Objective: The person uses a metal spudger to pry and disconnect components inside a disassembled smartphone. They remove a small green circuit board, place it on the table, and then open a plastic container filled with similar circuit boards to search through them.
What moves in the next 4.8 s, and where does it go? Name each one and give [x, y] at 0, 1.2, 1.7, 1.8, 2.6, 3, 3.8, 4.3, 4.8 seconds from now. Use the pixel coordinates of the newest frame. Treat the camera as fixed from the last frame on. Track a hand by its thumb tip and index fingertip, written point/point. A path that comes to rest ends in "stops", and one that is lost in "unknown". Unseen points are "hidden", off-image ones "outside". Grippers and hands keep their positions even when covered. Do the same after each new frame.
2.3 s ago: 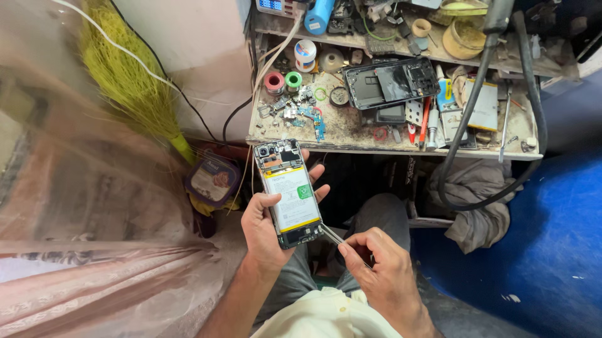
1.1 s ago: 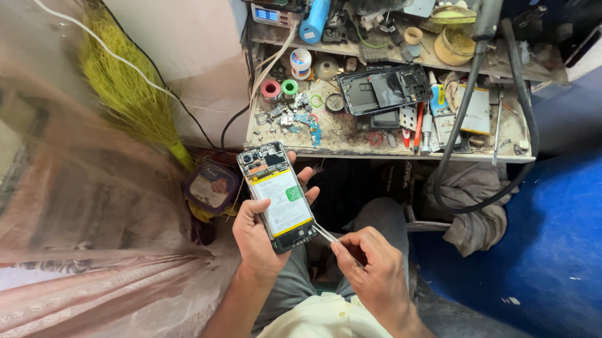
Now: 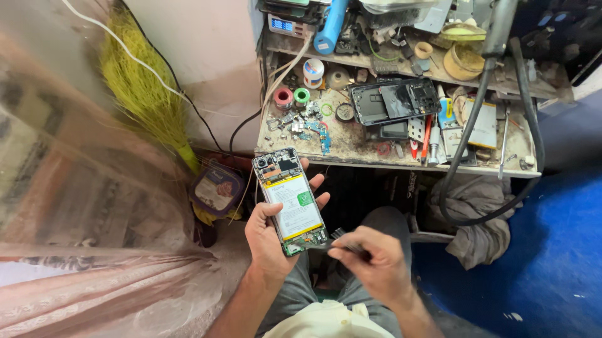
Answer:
opened smartphone with white battery: [291, 202] [307, 219] [307, 222] [306, 223] [306, 227] [306, 228] [305, 211] stops
metal tweezers: [346, 248] [361, 201] [353, 200] [349, 203] [344, 207] [346, 206] [360, 254] [351, 252] [349, 252]
small black phone speaker module: [339, 236] [343, 144] stops
left hand: [277, 205]/[289, 159] [282, 209]/[320, 186] [283, 209]/[319, 193] [283, 207]/[320, 194] [285, 209]/[318, 201] [284, 209]/[320, 200] [281, 191]/[313, 175] [283, 191]/[318, 177] [284, 193]/[317, 179]
right hand: [333, 253]/[337, 245] [342, 208]/[340, 202] [345, 205]/[343, 191] [347, 207]/[346, 194] [343, 212]/[347, 202] [349, 213]/[351, 204] [353, 260]/[350, 243] [347, 255]/[351, 249] [348, 257]/[354, 248]

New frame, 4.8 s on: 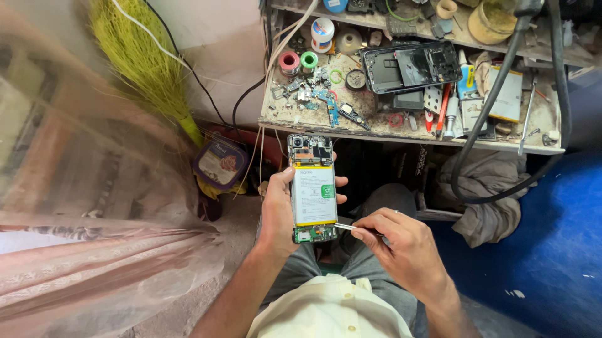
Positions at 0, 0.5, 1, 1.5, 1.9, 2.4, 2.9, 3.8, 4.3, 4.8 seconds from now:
opened smartphone with white battery: [313, 190] [315, 192] [315, 191] [316, 192] [318, 194] [315, 191] [310, 190] [302, 187] [301, 187] [289, 186]
metal tweezers: [356, 229] [354, 230] [355, 232] [352, 231] [349, 233] [354, 241] [349, 240] [341, 242] [336, 240] [341, 225]
left hand: [289, 167]/[324, 154] [293, 168]/[332, 159] [293, 167]/[334, 157] [293, 168]/[332, 158] [297, 168]/[334, 160] [292, 168]/[331, 157] [286, 170]/[322, 154] [275, 172]/[308, 149] [273, 174]/[303, 147] [272, 178]/[293, 146]
right hand: [354, 234]/[360, 226] [352, 235]/[358, 227] [356, 238]/[361, 229] [353, 238]/[358, 229] [346, 240]/[351, 230] [349, 245]/[351, 235] [343, 244]/[347, 237] [338, 245]/[339, 236] [328, 244]/[331, 237] [343, 235]/[342, 225]

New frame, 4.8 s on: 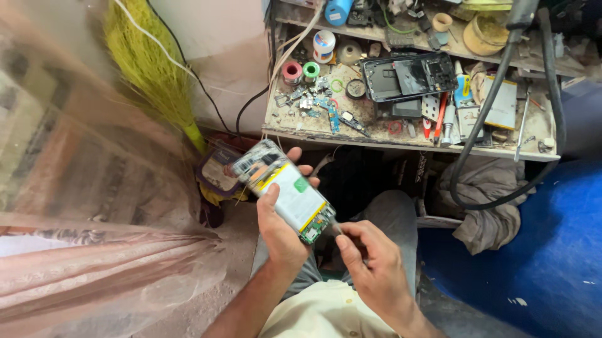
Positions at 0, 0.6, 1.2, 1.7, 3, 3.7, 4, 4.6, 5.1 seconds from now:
opened smartphone with white battery: [287, 192] [332, 230] [333, 266] [332, 263] [319, 267] [312, 268] [321, 271] [324, 269] [309, 288]
metal tweezers: [339, 231] [408, 204] [383, 213] [377, 235] [380, 130] [368, 127] stops
long metal spudger: [522, 126] [522, 126] [522, 126] [522, 126] [522, 126] [515, 124] [506, 124] [509, 153] [412, 261]
left hand: [270, 185]/[290, 154] [291, 248]/[326, 228] [341, 246]/[348, 235] [339, 245]/[344, 235] [323, 250]/[327, 226] [315, 254]/[314, 220] [327, 254]/[325, 218] [332, 253]/[329, 216] [327, 279]/[345, 248]
right hand: [340, 241]/[339, 231] [377, 208]/[375, 199] [381, 228]/[376, 206] [377, 240]/[383, 231] [389, 147]/[395, 141] [508, 151]/[522, 152] [496, 150]/[514, 150] [484, 199]/[478, 183] [352, 261]/[354, 252]

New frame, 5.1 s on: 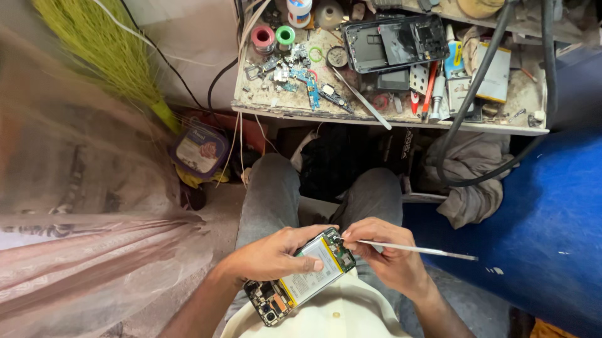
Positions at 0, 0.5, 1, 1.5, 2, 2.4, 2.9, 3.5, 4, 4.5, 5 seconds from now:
opened smartphone with white battery: [301, 276] [298, 280] [299, 283] [299, 284] [300, 280] [319, 267] [324, 270] [325, 274] stops
long metal spudger: [410, 249] [403, 269] [393, 287] [386, 288] [404, 273] [422, 224] [418, 220] [408, 211] [395, 213] [410, 217] [424, 230]
left hand: [320, 267]/[338, 233] [317, 272]/[334, 231] [320, 273]/[341, 243] [320, 275]/[339, 240] [320, 269]/[337, 231] [329, 252]/[334, 214] [328, 261]/[336, 220] [330, 265]/[339, 225] [329, 265]/[339, 240] [328, 264]/[339, 236] [327, 262]/[336, 235]
right hand: [346, 247]/[348, 238] [346, 255]/[343, 248] [347, 258]/[341, 249] [349, 264]/[348, 253] [361, 259]/[364, 249] [388, 229]/[378, 223] [378, 232]/[369, 230] [376, 228]/[367, 231] [373, 228]/[363, 231] [373, 233]/[365, 235] [382, 244]/[371, 246]

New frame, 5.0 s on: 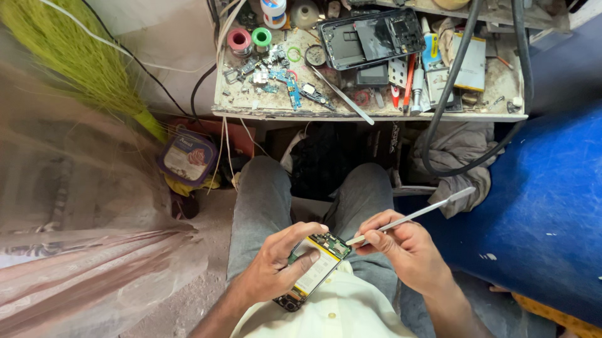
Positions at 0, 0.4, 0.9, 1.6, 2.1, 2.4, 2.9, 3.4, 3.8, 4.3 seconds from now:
opened smartphone with white battery: [313, 270] [314, 269] [313, 267] [313, 268] [312, 268] [312, 268] [310, 268] [318, 247] [314, 265] [309, 270]
long metal spudger: [410, 217] [400, 216] [411, 222] [411, 216] [401, 210] [398, 208] [376, 196] [371, 190] [376, 198] [377, 199]
left hand: [318, 256]/[325, 229] [319, 255]/[324, 229] [317, 254]/[323, 227] [315, 254]/[322, 227] [317, 256]/[323, 229] [317, 256]/[323, 229] [317, 256]/[318, 227] [311, 227]/[314, 214] [315, 237]/[312, 224] [311, 239]/[310, 228]
right hand: [371, 234]/[361, 237] [364, 239]/[356, 240] [364, 239]/[358, 238] [364, 231]/[357, 230] [357, 228]/[350, 228] [355, 228]/[348, 229] [350, 217]/[343, 222] [344, 212]/[338, 217] [347, 219]/[341, 222] [350, 221]/[343, 223]

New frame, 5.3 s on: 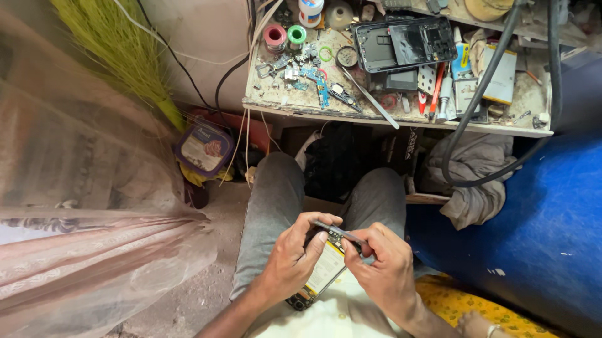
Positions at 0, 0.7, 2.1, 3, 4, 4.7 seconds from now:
long metal spudger: [353, 238] [348, 230] [340, 237] [372, 236] [445, 245] [343, 218]
left hand: [323, 234]/[327, 222] [320, 234]/[324, 222] [318, 235]/[321, 223] [311, 233]/[315, 225] stops
right hand: [345, 244]/[349, 237] [344, 241]/[347, 234] [342, 245]/[346, 238] [354, 255]/[358, 246] [383, 240]/[387, 234] [350, 225]/[338, 217]

